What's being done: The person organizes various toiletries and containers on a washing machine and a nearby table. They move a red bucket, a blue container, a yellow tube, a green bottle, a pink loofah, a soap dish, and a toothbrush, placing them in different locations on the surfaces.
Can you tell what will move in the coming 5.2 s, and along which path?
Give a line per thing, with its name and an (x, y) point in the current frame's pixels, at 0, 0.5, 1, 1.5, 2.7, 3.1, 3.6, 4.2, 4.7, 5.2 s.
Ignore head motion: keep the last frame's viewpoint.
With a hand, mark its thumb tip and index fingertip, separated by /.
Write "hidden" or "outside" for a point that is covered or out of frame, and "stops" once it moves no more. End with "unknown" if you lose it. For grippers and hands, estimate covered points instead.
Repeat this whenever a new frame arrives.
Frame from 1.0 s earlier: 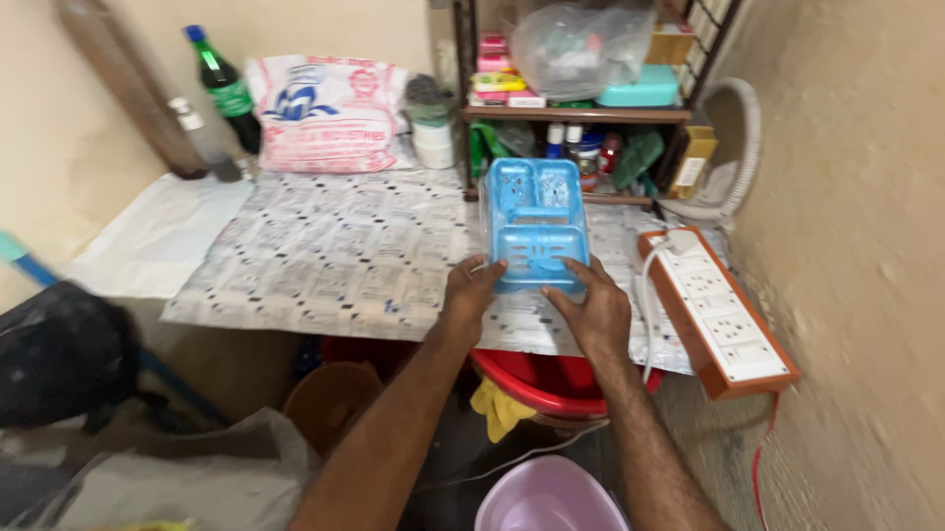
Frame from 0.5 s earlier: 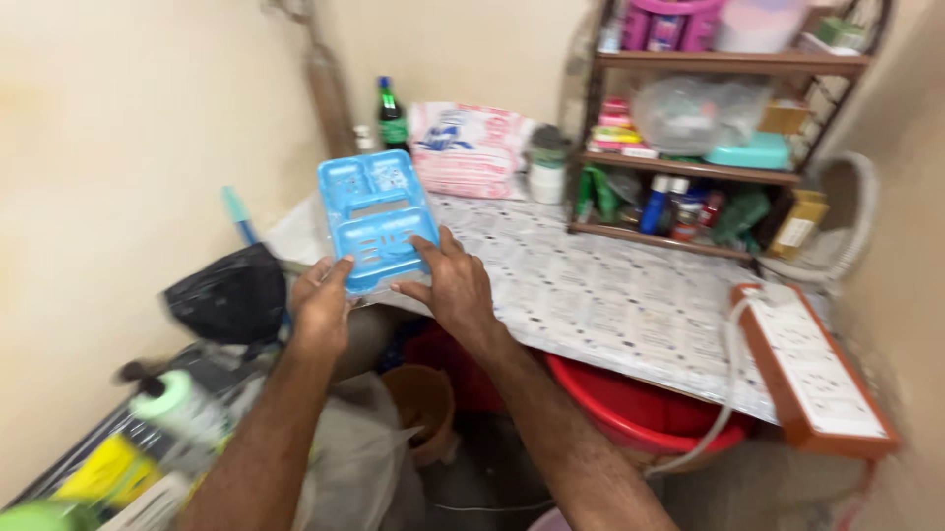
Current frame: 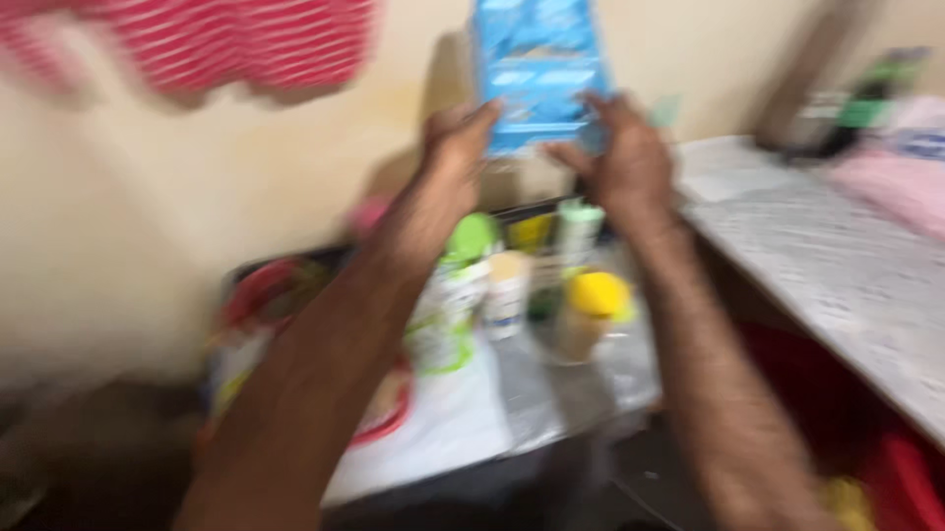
blue plastic soap dish: (539, 71) (197, 229) (295, 379) (323, 374) (382, 421) stops
left hand: (499, 106)/(506, 109) (165, 274)/(185, 268) (307, 428)/(298, 425) (365, 407)/(355, 401) (816, 528)/(806, 424) outside/(858, 488) outside/(899, 480) (887, 429)/(889, 371) (889, 378)/(889, 323) (886, 377)/(889, 325)
right hand: (552, 153)/(587, 101) (251, 314)/(252, 257) (358, 399)/(341, 363) (397, 359)/(363, 345) (775, 487)/(826, 433) outside/(917, 516) outside (922, 519)/outside (885, 434)/outside (879, 412)/(940, 373)

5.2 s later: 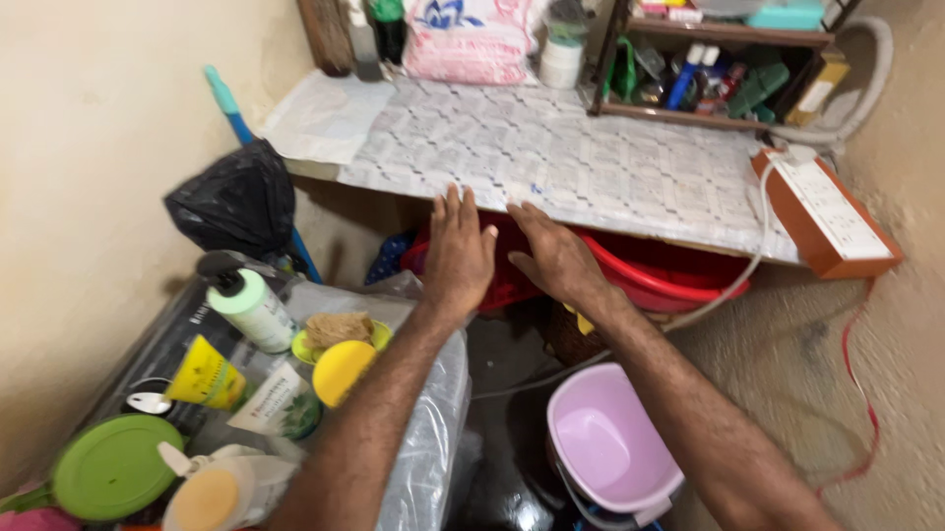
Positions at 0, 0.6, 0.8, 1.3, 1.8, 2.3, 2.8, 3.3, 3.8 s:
left hand: (496, 229)/(465, 189) (628, 315)/(608, 264) (651, 360)/(633, 308) (634, 386)/(616, 334) (545, 306)/(513, 254) (438, 254)/(402, 212) (374, 220)/(335, 187) (368, 201)/(325, 173) (226, 228)/(157, 205)
right hand: (513, 259)/(514, 202) (638, 332)/(648, 273) (656, 363)/(670, 306) (664, 400)/(680, 341) (556, 340)/(560, 279) (443, 259)/(432, 211) (388, 203)/(373, 153) (367, 195)/(349, 157) (204, 233)/(159, 201)

